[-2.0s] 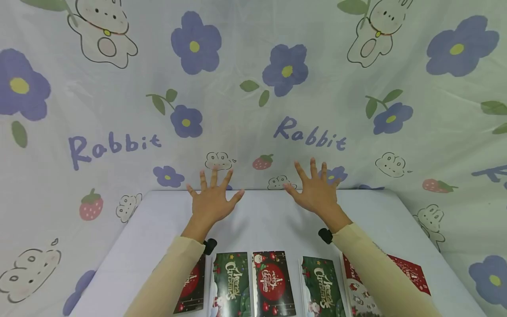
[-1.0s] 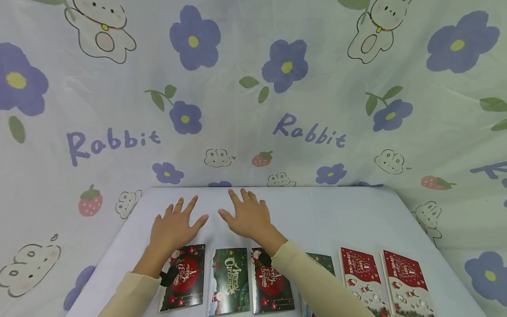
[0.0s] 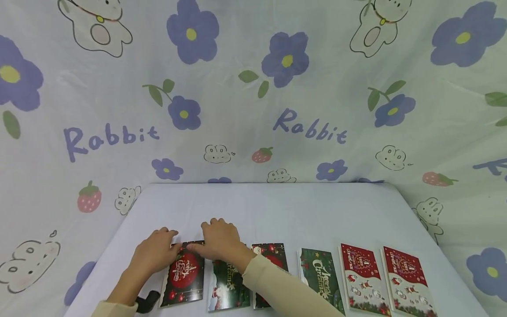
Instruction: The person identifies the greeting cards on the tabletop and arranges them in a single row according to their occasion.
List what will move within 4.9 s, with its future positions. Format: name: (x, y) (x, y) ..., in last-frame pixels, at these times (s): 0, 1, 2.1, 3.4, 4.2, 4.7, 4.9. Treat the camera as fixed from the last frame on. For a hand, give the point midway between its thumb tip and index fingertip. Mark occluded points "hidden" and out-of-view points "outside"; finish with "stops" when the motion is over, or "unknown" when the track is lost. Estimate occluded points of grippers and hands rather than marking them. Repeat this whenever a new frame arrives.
dark Christmas card with red ornament: (185, 273) (185, 273) (186, 277) (186, 273) (187, 269) (192, 255) (193, 252)
right hand: (186, 240) (189, 253) (190, 254) (189, 255) (184, 244) (189, 232) (191, 229)

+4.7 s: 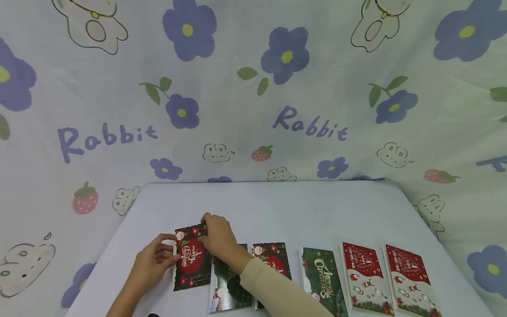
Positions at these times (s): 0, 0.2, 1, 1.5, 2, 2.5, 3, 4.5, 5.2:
dark Christmas card with red ornament: (193, 256) (193, 252) (188, 240) (192, 233) (199, 220) (208, 208) (212, 205) stops
left hand: (167, 250) (171, 253) (164, 243) (168, 236) (174, 223) (184, 210) (189, 207) (192, 209) (192, 210)
right hand: (189, 232) (191, 229) (187, 234) (193, 234) (201, 220) (210, 208) stops

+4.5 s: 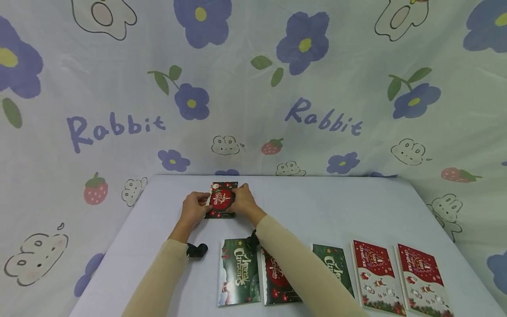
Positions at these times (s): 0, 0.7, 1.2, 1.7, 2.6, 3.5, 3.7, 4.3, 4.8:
left hand: (200, 202) (200, 203) (200, 204) (201, 202) (212, 195) (250, 219) (256, 227) (261, 241) (260, 247)
right hand: (220, 201) (220, 202) (220, 203) (220, 201) (229, 195) (260, 215) (266, 222) (276, 236) (274, 238)

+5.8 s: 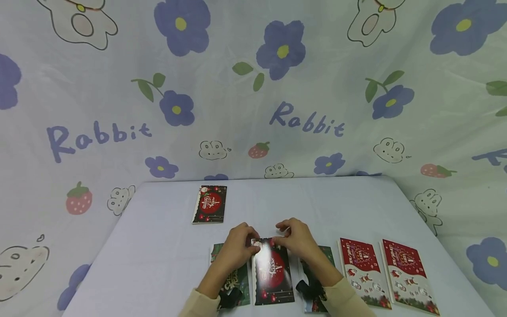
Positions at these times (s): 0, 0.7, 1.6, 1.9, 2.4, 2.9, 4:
dark Christmas card with red ornament: (273, 269) (270, 264) (270, 259) (275, 248) (281, 245) (273, 233) (265, 226)
left hand: (251, 246) (249, 240) (251, 234) (257, 233) (262, 244) (253, 234) (242, 227)
right hand: (266, 236) (268, 235) (271, 230) (279, 222) (286, 219) (280, 213) (268, 226)

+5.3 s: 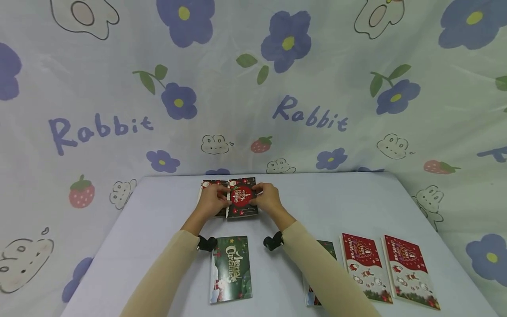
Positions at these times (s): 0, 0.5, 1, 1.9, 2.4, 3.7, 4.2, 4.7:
left hand: (221, 198) (221, 198) (222, 198) (222, 200) (223, 200) (221, 201) (214, 226) (210, 243)
right hand: (242, 197) (241, 197) (240, 198) (240, 200) (240, 200) (235, 197) (230, 219) (229, 237)

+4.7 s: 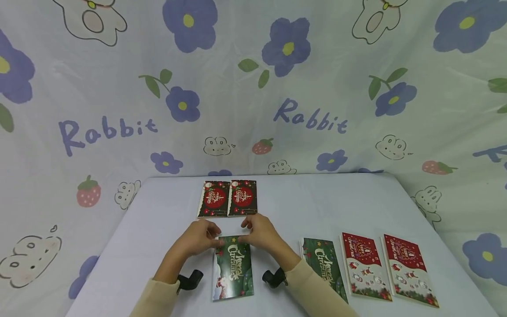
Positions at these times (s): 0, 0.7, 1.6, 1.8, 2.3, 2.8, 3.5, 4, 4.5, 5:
green Merry Christmas card: (233, 267) (233, 267) (232, 266) (232, 265) (234, 258) (242, 244) (249, 235) (245, 229) (239, 220) (240, 220)
left hand: (213, 242) (214, 245) (213, 241) (213, 240) (213, 235) (218, 221) (229, 231) (225, 226) (215, 220) (216, 219)
right hand: (231, 236) (234, 239) (235, 238) (234, 235) (235, 233) (242, 220) (252, 212) (248, 209) (240, 218) (243, 217)

